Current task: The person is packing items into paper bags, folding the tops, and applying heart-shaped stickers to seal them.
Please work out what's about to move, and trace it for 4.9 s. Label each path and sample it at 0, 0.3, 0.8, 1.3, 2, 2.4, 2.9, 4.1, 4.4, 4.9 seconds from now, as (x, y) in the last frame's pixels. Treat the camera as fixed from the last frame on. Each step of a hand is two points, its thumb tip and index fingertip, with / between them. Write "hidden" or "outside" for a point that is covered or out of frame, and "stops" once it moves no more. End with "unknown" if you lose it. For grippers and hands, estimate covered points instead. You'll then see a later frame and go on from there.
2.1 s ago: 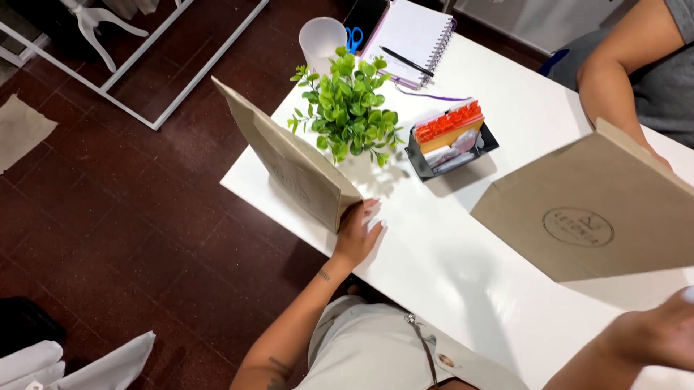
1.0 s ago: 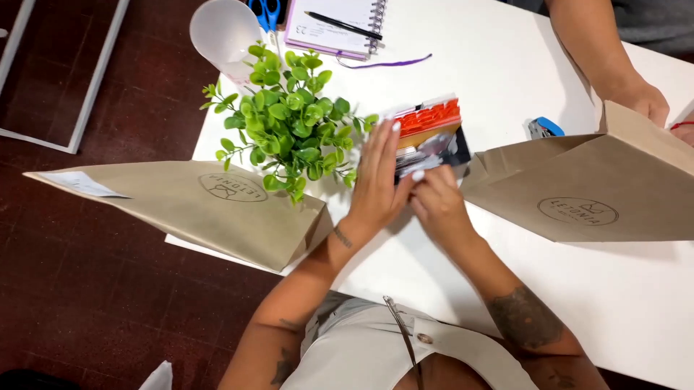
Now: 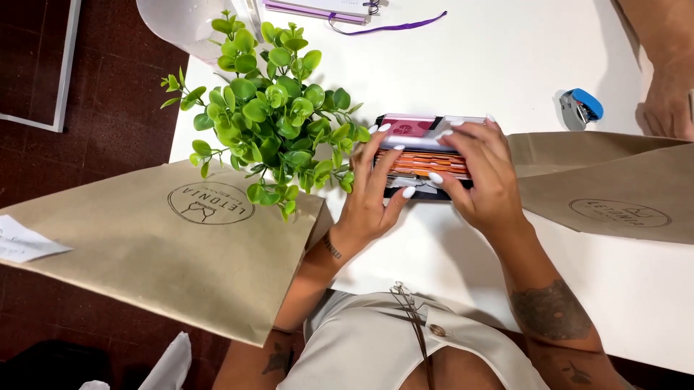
black organizer with orange dividers: (423, 160) (421, 157) (425, 159) (436, 166) (457, 149) (483, 180) stops
stack of pink heart-patterned cards: (410, 127) (410, 127) (409, 134) (542, 206) (507, 258) (513, 278) (530, 290) (559, 293) (588, 291) (575, 288)
left hand: (407, 188)/(401, 148) (408, 187)/(402, 155) (417, 194)/(401, 156) (425, 203)/(401, 155) (423, 143)/(401, 114) (488, 248)/(505, 242) (509, 265)/(525, 275) (525, 274)/(527, 270) (505, 261)/(506, 252) (514, 266)/(512, 253)
right hand: (433, 172)/(445, 138) (439, 132)/(440, 119) (421, 139)/(427, 133) (578, 210)/(597, 227) (536, 252)/(536, 242) (539, 268)/(537, 254) (506, 323)/(554, 273) (527, 311)/(587, 272) (555, 307)/(620, 275) (549, 310)/(600, 275)

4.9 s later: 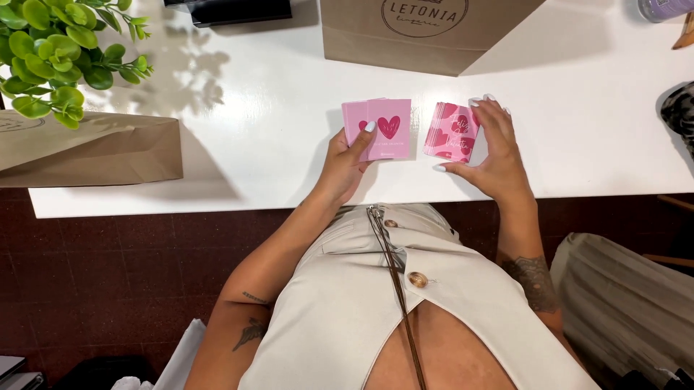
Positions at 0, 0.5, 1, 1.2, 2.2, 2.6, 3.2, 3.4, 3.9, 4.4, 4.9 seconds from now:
brown Letonia paper bag: (421, 27) (421, 27) (421, 27) (421, 27) (421, 27) (421, 27) (421, 27) outside outside outside outside
stack of pink single-heart cards: (377, 129) (394, 136) (394, 138) (390, 137) (373, 121) (388, 123) (375, 139) stops
pink card with one heart: hidden (409, 141) (399, 138) (392, 137) (440, 109) (486, 112) outside outside outside outside outside
left hand: (372, 124)/(380, 116) (390, 129)/(402, 128) (384, 124)/(402, 129) (381, 125)/(403, 130) (374, 120)/(375, 108) (380, 127)/(369, 92) outside outside outside outside outside
right hand: (440, 166)/(471, 109) (431, 146)/(445, 122) (413, 139)/(425, 122) (395, 166)/(419, 114) (460, 113)/(483, 114) (498, 120)/(531, 101) outside outside outside outside outside

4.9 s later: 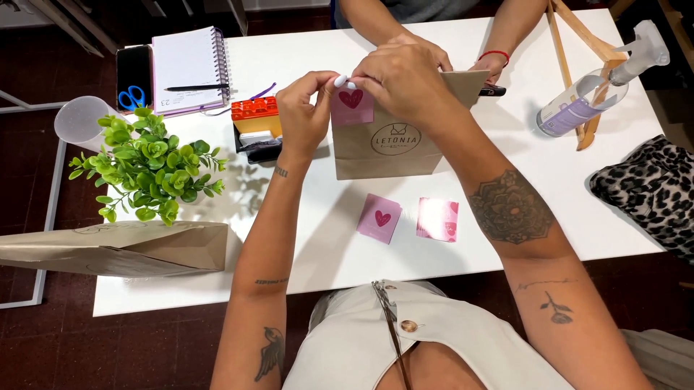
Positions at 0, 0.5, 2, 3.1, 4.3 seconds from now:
right hand: (352, 79)/(359, 82) (461, 61)/(471, 67) (452, 181)/(454, 195) (452, 189)/(454, 203) (450, 195)/(451, 209)

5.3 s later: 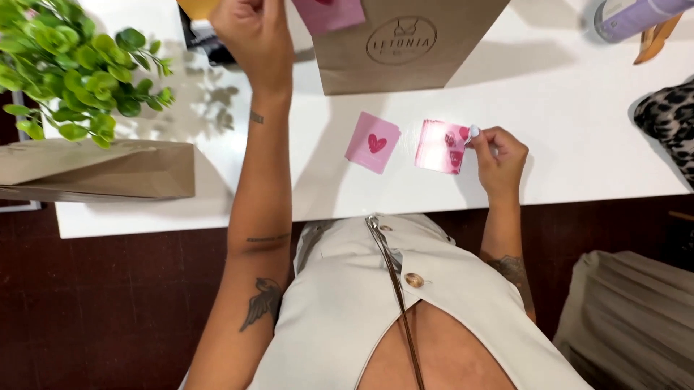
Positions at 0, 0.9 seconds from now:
left hand: outside/(249, 27) (369, 121)/(366, 119)
right hand: (476, 128)/(472, 145) (419, 149)/(424, 157)

